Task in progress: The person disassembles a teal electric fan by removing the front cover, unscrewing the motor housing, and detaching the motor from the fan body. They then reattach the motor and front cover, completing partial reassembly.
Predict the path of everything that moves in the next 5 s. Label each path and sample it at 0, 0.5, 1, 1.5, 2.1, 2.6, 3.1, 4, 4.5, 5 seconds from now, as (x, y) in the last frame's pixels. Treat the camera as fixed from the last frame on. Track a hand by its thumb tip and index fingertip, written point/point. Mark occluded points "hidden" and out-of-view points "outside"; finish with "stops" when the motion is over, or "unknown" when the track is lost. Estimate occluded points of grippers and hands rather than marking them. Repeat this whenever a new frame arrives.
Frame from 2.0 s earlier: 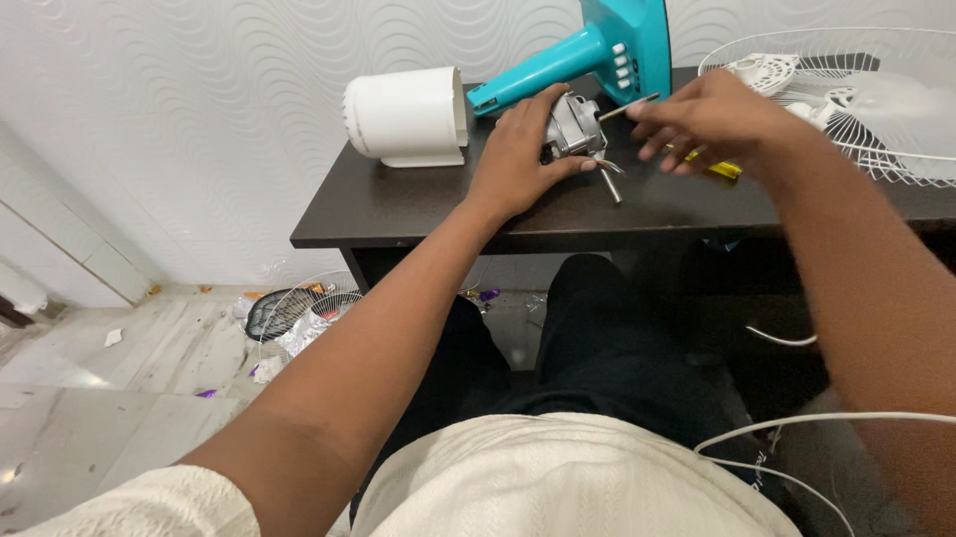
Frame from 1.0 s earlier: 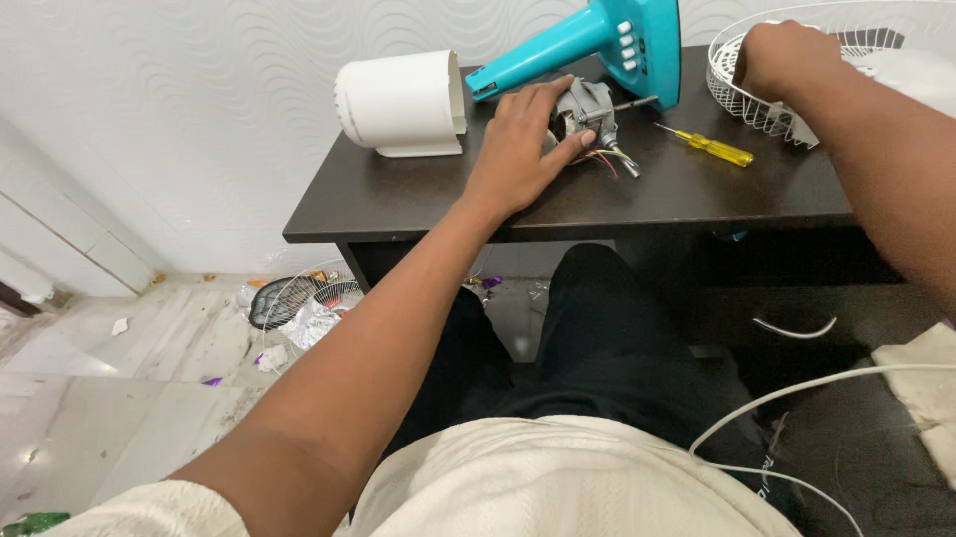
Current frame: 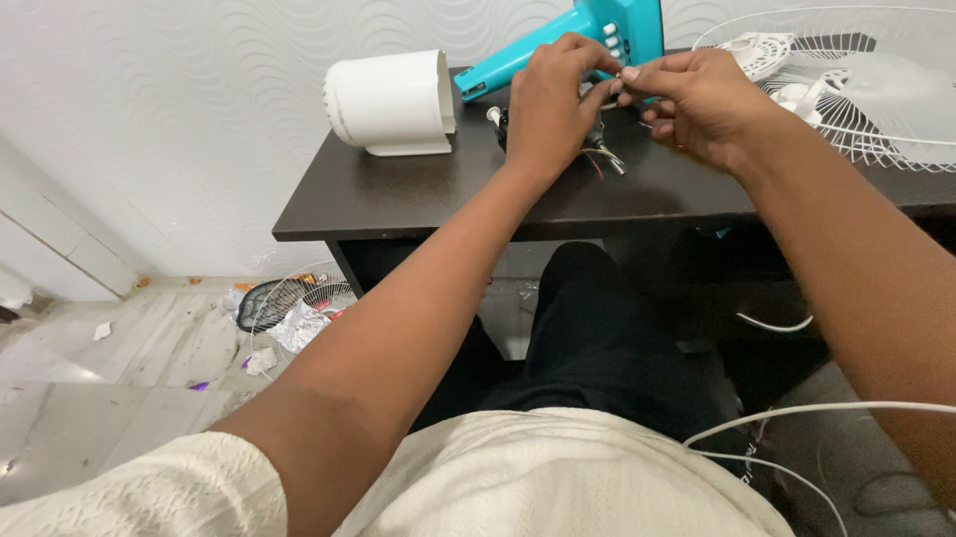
grey metal fan motor: (589, 125) (573, 113) (571, 122) (564, 119) (568, 120) (545, 126) (543, 126) (541, 130) (543, 127) (552, 126)
round white perforated motor cover: (757, 55) (757, 55) (717, 62) (633, 67) (631, 96) (670, 101) (658, 91) (559, 123) (564, 123) (591, 113)
small metal screw: (618, 75) (597, 81) (583, 96) (547, 110) hidden hidden hidden hidden hidden hidden
left hand: (616, 82)/(610, 72) (595, 87)/(588, 81) (579, 103)/(572, 93) (546, 117)/(540, 105) (543, 56)/(536, 57) (519, 69)/(513, 73) (520, 70)/(517, 72) (520, 74)/(516, 75) (519, 69)/(515, 73) (538, 78)/(531, 77)
right hand: (622, 74)/(623, 88) (732, 32)/(741, 11) (743, 58)/(739, 45) (664, 52)/(660, 45) (660, 77)/(645, 89) (691, 85)/(680, 82) (693, 82)/(662, 83) (589, 116)/(592, 127) (642, 75)/(641, 78) (626, 88)/(633, 67)

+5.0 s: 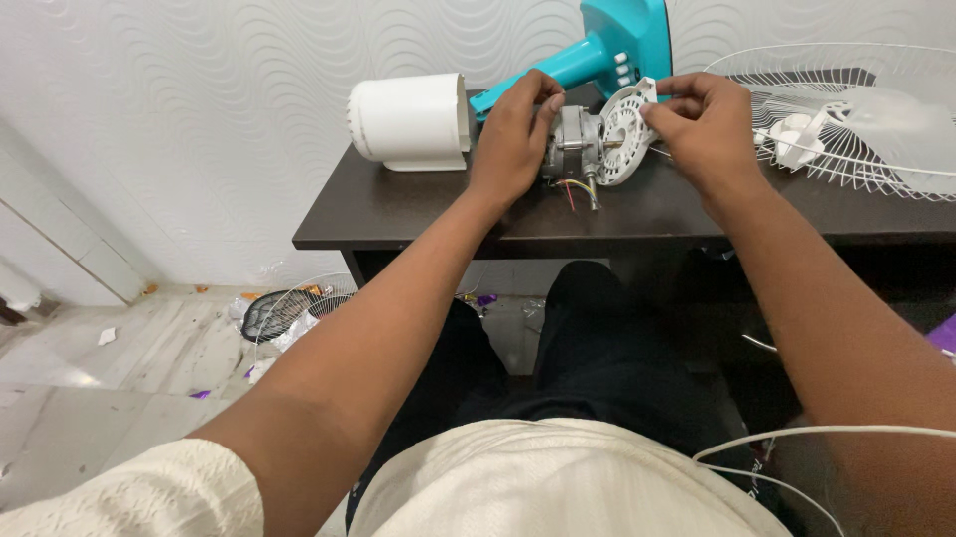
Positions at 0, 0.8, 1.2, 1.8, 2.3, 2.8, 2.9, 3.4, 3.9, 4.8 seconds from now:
grey metal fan motor: (571, 143) (587, 149) (558, 141) (550, 124) (522, 119) (518, 119) (517, 118) (527, 124) (524, 134) (524, 140)
round white perforated motor cover: (626, 133) (625, 145) (612, 136) (579, 90) (547, 82) (543, 83) (541, 80) (560, 91) (552, 98) (555, 110)
left hand: (559, 97)/(552, 96) (614, 122)/(605, 113) (586, 162)/(562, 97) (578, 158)/(546, 108) (551, 138)/(501, 71) (545, 136)/(494, 71) (547, 138)/(496, 70) (556, 148)/(507, 55) (568, 163)/(536, 86) (543, 179)/(547, 87)
right hand: (643, 109)/(650, 90) (615, 105)/(620, 104) (615, 99)/(628, 91) (572, 145)/(583, 132) (626, 73)/(633, 59) (609, 86)/(591, 118) (592, 90)/(593, 112) (609, 57)/(588, 63) (540, 124)/(556, 74) (556, 123)/(555, 78)

